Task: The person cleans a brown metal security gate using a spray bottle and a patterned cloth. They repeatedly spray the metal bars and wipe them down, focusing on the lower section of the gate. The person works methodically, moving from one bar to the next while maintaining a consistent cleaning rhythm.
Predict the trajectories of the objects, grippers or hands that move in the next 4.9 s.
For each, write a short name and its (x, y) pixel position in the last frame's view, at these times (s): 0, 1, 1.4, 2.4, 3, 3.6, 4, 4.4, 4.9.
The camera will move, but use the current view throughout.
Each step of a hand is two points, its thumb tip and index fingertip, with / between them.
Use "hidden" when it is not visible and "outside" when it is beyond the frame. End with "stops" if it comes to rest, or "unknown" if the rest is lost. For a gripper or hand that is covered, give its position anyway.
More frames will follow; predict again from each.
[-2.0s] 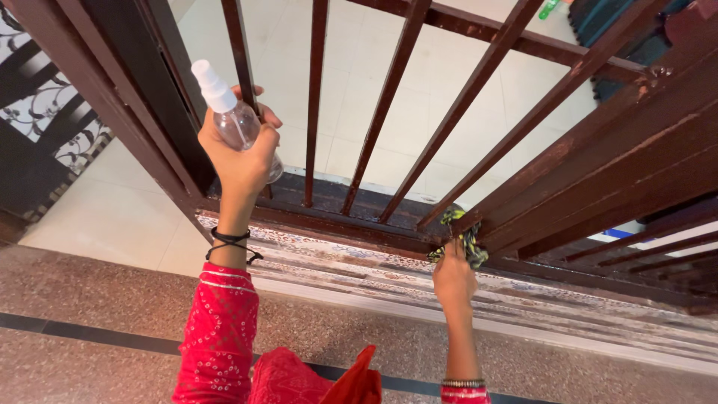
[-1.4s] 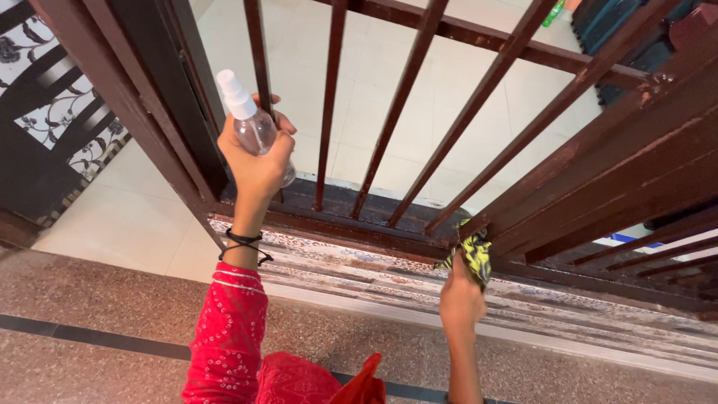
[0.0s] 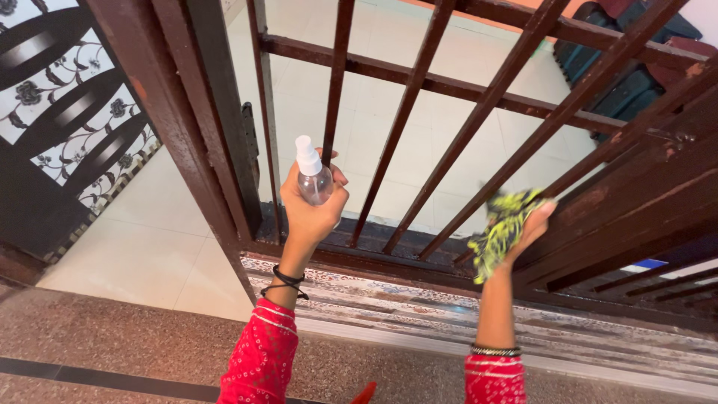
clear spray bottle with white nozzle: (314, 182) (313, 183) (314, 182) (316, 183) (317, 185) (316, 185) (322, 187) (325, 186) (324, 193)
yellow and black patterned cloth: (501, 230) (534, 247) (467, 207) (425, 288) (415, 199) (382, 250) (398, 271) (382, 151) (355, 250)
left hand: (341, 183)/(329, 153) (340, 189)/(331, 157) (341, 189)/(332, 157) (343, 189)/(331, 156) (343, 189)/(332, 155) (343, 190)/(331, 157) (346, 195)/(343, 169) (348, 199)/(347, 176) (338, 208)/(339, 172)
right hand: (542, 201)/(531, 190) (571, 227)/(576, 206) (506, 180)/(493, 178) (442, 266)/(439, 254) (438, 174)/(434, 168) (394, 236)/(397, 232) (417, 255)/(423, 239) (400, 152)/(403, 148) (361, 230)/(366, 230)

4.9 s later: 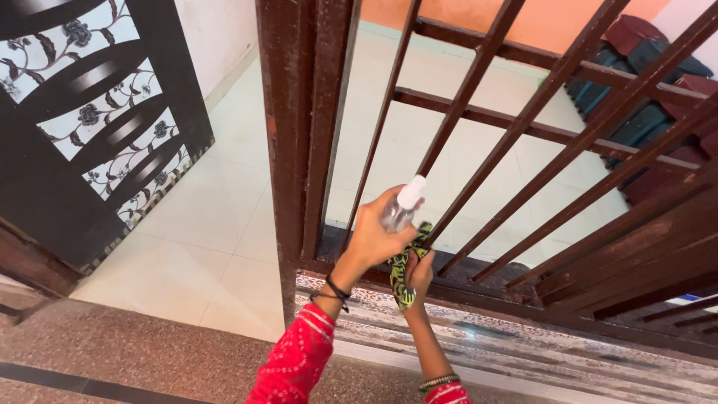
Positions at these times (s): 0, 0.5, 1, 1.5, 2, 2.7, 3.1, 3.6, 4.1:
clear spray bottle with white nozzle: (401, 211) (384, 160) (375, 159) (385, 184) (403, 215) (466, 229) (530, 247) (612, 256) (587, 258)
yellow and black patterned cloth: (406, 267) (462, 216) (377, 233) (361, 282) (470, 255) (604, 222) (567, 208) (659, 216) (592, 234)
left hand: (413, 225)/(415, 191) (397, 165)/(371, 115) (383, 164)/(370, 137) (410, 193)/(373, 148) (414, 222)/(414, 165) (476, 232)/(486, 180) (530, 245)/(560, 194) (614, 252)/(658, 202) (588, 268)/(613, 226)
right hand: (414, 248)/(417, 248) (460, 218)/(482, 196) (386, 230)/(394, 225) (380, 251)/(391, 234) (484, 266)/(490, 251) (651, 240)/(661, 202) (568, 211)/(570, 208) (643, 235)/(673, 212) (563, 265)/(590, 246)

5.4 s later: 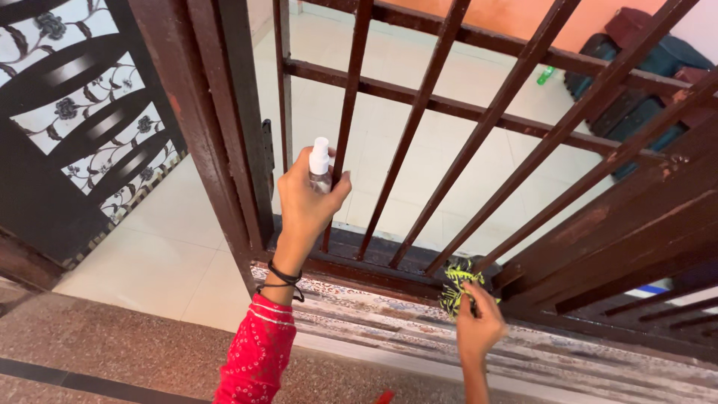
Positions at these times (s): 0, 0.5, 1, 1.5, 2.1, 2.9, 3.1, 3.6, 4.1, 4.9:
yellow and black patterned cloth: (462, 283) (491, 192) (422, 265) (465, 219) (406, 239) (405, 155) (388, 200) (372, 263) (365, 281) (433, 276)
left hand: (347, 172)/(328, 154) (345, 175)/(326, 169) (342, 176)/(325, 170) (343, 177)/(324, 171) (343, 179)/(326, 170) (345, 179)/(326, 170) (347, 181)/(326, 170) (346, 180)/(328, 172) (344, 180)/(327, 173) (343, 178)/(324, 166)
right hand: (467, 294)/(469, 283) (502, 205)/(514, 181) (429, 274)/(431, 268) (483, 230)/(488, 217) (401, 260)/(401, 249) (384, 169)/(378, 155) (373, 218)/(369, 209) (358, 283)/(350, 269) (342, 289)/(336, 271) (396, 271)/(411, 256)

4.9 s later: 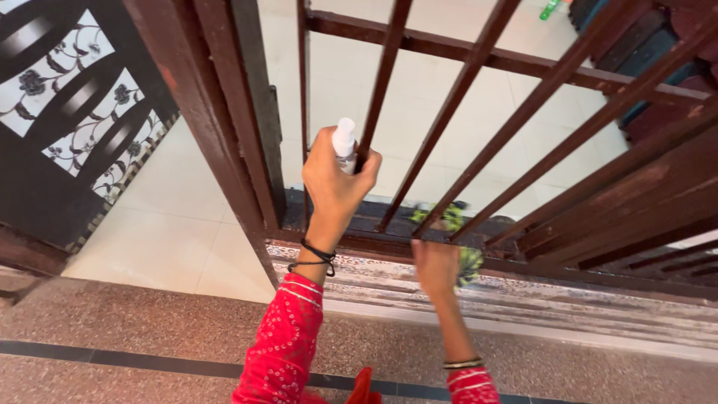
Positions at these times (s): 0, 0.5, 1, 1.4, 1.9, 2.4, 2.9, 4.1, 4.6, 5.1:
clear spray bottle with white nozzle: (346, 151) (345, 146) (349, 145) (348, 148) (351, 148) (341, 143) (342, 141) (350, 134) stops
yellow and black patterned cloth: (454, 241) (489, 250) (391, 240) (371, 242) (423, 233) (488, 250) (504, 239) (307, 202) (449, 234) (476, 239)
right hand: (416, 239)/(430, 223) (453, 245)/(470, 229) (332, 251)/(346, 222) (308, 261)/(309, 241) (384, 236)/(389, 229) (462, 257)/(466, 243) (505, 265)/(511, 260) (309, 242)/(306, 234) (447, 253)/(448, 250) (467, 255)/(473, 251)

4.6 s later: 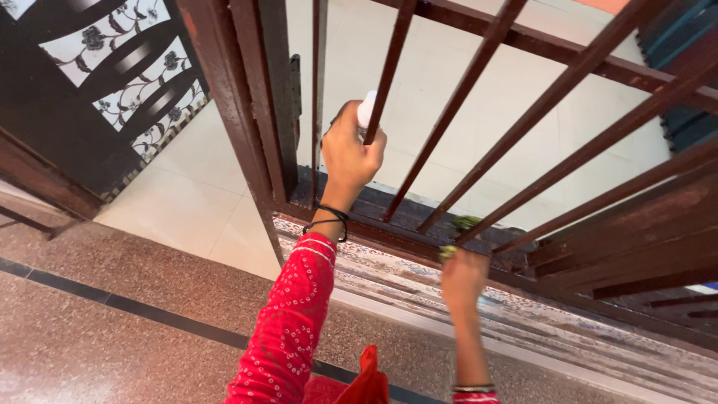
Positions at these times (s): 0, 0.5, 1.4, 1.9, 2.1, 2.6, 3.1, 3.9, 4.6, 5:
yellow and black patterned cloth: (458, 238) (485, 246) (483, 240) (576, 301) (530, 270) (525, 259) (524, 261) (505, 250) (502, 268) (465, 246)
right hand: (453, 257)/(455, 254) (472, 261)/(480, 258) (473, 254)/(479, 248) (586, 327)/(578, 317) (521, 276)/(534, 266) (505, 285)/(517, 274) (509, 285)/(519, 263) (488, 270)/(496, 266) (477, 297)/(498, 269) (454, 274)/(478, 233)

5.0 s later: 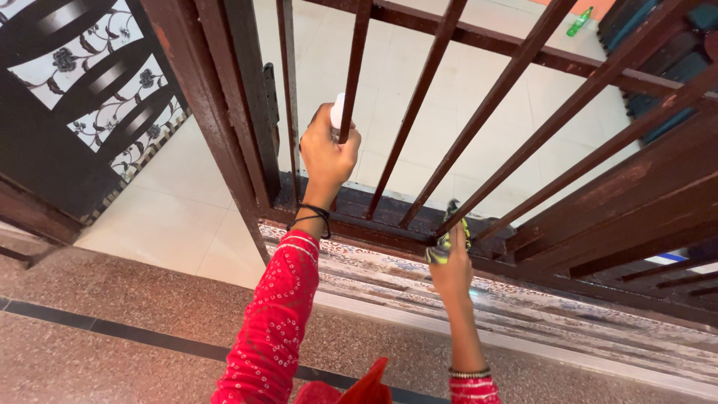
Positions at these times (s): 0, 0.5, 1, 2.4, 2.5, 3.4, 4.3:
yellow and black patterned cloth: (448, 238) (449, 239) (434, 266) (403, 258) (389, 237) (381, 229) (351, 218)
right hand: (439, 266)/(459, 224) (436, 261)/(458, 219) (413, 284)/(437, 237) (385, 258)/(405, 229) (374, 242)/(390, 207) (372, 249)/(386, 201) (326, 233)/(349, 191)

